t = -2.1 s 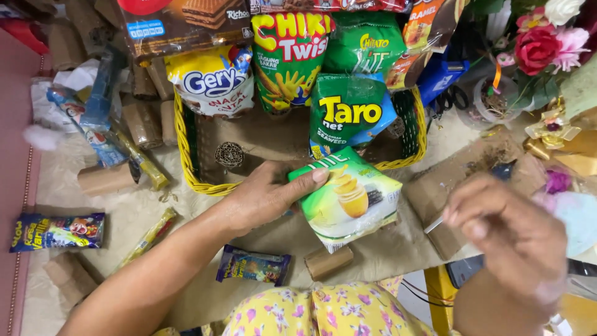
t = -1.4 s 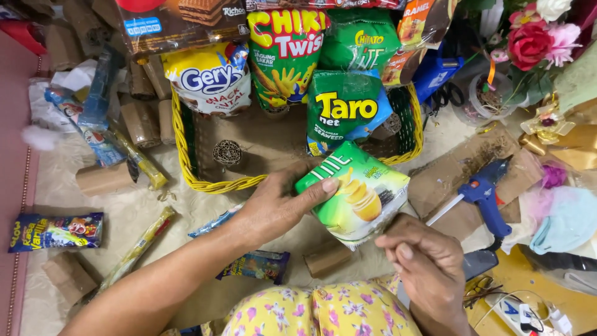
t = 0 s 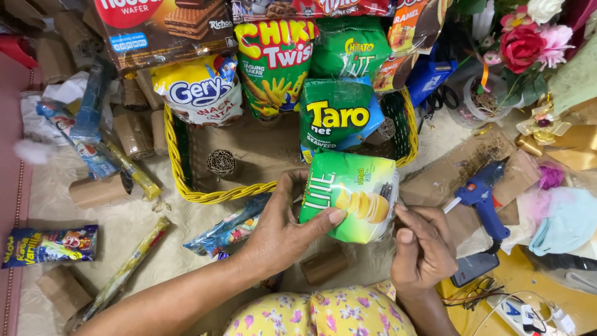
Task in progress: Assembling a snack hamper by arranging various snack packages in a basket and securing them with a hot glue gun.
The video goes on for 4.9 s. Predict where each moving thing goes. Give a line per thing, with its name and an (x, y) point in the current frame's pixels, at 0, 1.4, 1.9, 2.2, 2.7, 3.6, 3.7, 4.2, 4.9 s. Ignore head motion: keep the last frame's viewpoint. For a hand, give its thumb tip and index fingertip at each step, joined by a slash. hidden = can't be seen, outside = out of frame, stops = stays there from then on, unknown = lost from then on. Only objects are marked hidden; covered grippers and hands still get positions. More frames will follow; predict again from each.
green Chitato Lite chip bag: (351, 197) (359, 215) (362, 212) (361, 211) (359, 208) (355, 205) (356, 204) (356, 204) (360, 209)
blue hot glue gun: (480, 194) (480, 194) (480, 194) (484, 189) (515, 193) (486, 272) (495, 263) (493, 272) (487, 186)
left hand: (338, 212)/(319, 181) (344, 227)/(331, 199) (327, 200)/(338, 194) (327, 199)/(339, 196) (326, 195)/(338, 193) (329, 198)/(337, 191) (330, 199)/(338, 190) (330, 197)/(337, 191) (335, 207)/(339, 185)
right hand: (404, 228)/(402, 208) (409, 231)/(396, 187) (483, 208)/(515, 190) (473, 211)/(497, 191) (502, 221)/(521, 200) (479, 294)/(470, 281) (487, 284)/(475, 283) (488, 290)/(473, 292) (483, 208)/(507, 203)

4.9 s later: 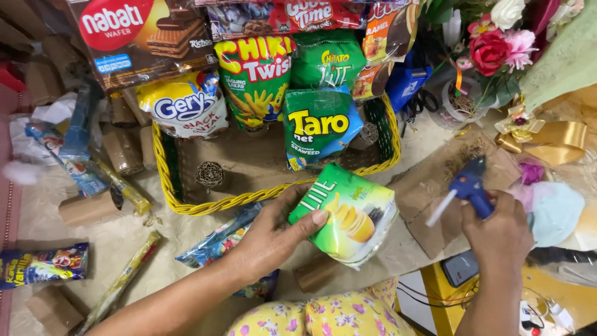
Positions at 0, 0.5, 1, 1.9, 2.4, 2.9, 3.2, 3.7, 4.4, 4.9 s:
green Chitato Lite chip bag: (347, 214) (352, 229) (434, 141) (394, 111) (393, 110) (388, 111) (389, 113) (389, 114) (404, 112) (404, 112)
blue hot glue gun: (471, 186) (457, 201) stops
left hand: (322, 213)/(326, 192) (343, 249)/(327, 184) (322, 215)/(302, 156) (314, 185)/(315, 135) (315, 182)/(317, 137) (311, 188)/(316, 138) (306, 184)/(308, 136) (301, 186)/(307, 135) (303, 179)/(298, 128) (395, 146)/(408, 98)
right hand: (469, 208)/(492, 201) (407, 205)/(381, 158) (461, 153)/(456, 97) (413, 118)/(409, 77) (410, 123)/(412, 64) (397, 133)/(395, 81) (398, 137)/(405, 75) (393, 136)/(404, 71) (436, 79)/(433, 65) (411, 63)/(421, 75)

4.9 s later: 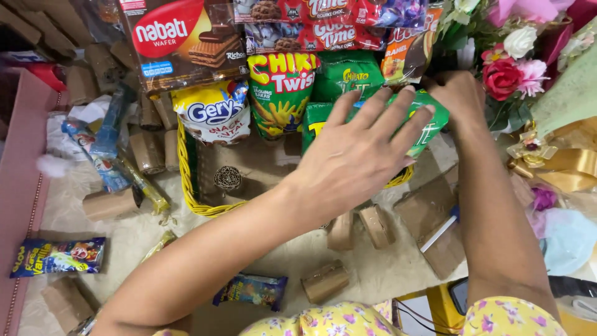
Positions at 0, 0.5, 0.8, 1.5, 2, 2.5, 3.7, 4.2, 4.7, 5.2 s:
left hand: (407, 156)/(423, 109) (394, 138)/(402, 111) (393, 145)/(403, 110) (394, 145)/(405, 109) (393, 146)/(403, 109) (408, 150)/(401, 110) (410, 140)/(409, 93) (408, 137)/(404, 95) (410, 140)/(402, 95) (414, 143)/(413, 75)
right hand: (423, 82)/(433, 94) (448, 88)/(447, 103) (436, 103)/(441, 114) (435, 114)/(432, 119) (434, 121)/(429, 122) (474, 100)/(469, 101) (417, 90)/(404, 85) (416, 85)/(414, 81) (446, 55)/(455, 81) (433, 91)/(449, 108)

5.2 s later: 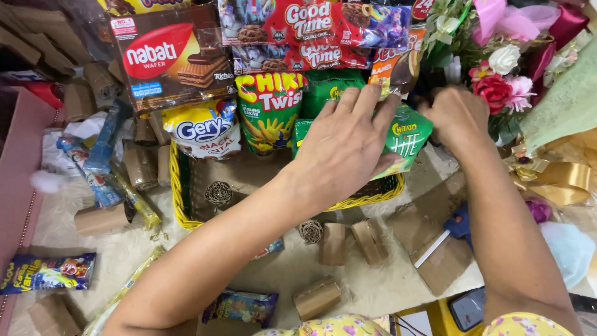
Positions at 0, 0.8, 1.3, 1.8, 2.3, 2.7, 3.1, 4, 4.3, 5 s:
left hand: (400, 159)/(395, 93) (330, 178)/(326, 122) (318, 177)/(312, 120) (315, 175)/(311, 120) (329, 186)/(329, 130) (340, 198)/(346, 155) (373, 200)/(389, 180) (385, 170)/(389, 157) stops
right hand: (422, 106)/(438, 122) (436, 113)/(438, 128) (425, 124)/(421, 129) (427, 130)/(422, 137) (464, 124)/(467, 127) (410, 114)/(402, 120) (379, 106)/(382, 111) (384, 109)/(370, 107) (375, 109)/(373, 104) (366, 104)/(394, 98)

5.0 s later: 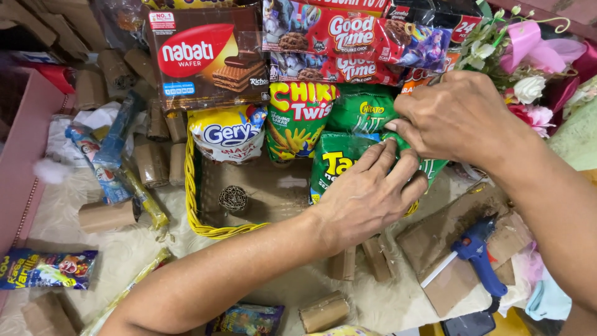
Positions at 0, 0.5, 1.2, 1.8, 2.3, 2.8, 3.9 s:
left hand: (407, 187)/(411, 177) (407, 187)/(424, 167) (383, 181)/(393, 143) (363, 179)/(367, 141) (357, 178)/(365, 139) (353, 178)/(363, 139) (409, 248)/(415, 204)
right hand: (391, 121)/(420, 117) (424, 95)/(445, 105) (448, 135)/(448, 148) (444, 118)/(442, 127) (440, 140)/(442, 143) (440, 149)/(440, 154) (422, 240)/(409, 234)

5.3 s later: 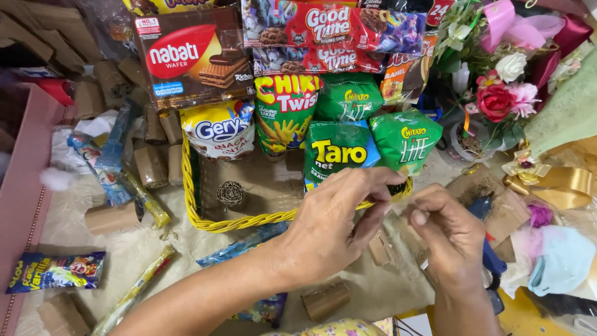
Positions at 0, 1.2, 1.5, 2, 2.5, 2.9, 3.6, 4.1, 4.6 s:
left hand: (382, 203)/(398, 180) (379, 185)/(370, 147) (382, 173)/(368, 144) (369, 152)/(364, 147) (369, 149)/(362, 153) (381, 172)/(368, 139) (348, 157)/(335, 118) (355, 174)/(356, 127) (332, 151)/(334, 98)
right hand: (412, 214)/(411, 216) (399, 176)/(405, 176) (399, 175)/(402, 171) (394, 178)/(399, 175) (415, 177)/(410, 171) (411, 176)/(441, 140) (392, 144)/(393, 116) (391, 145)/(395, 109) (399, 153)/(408, 107)

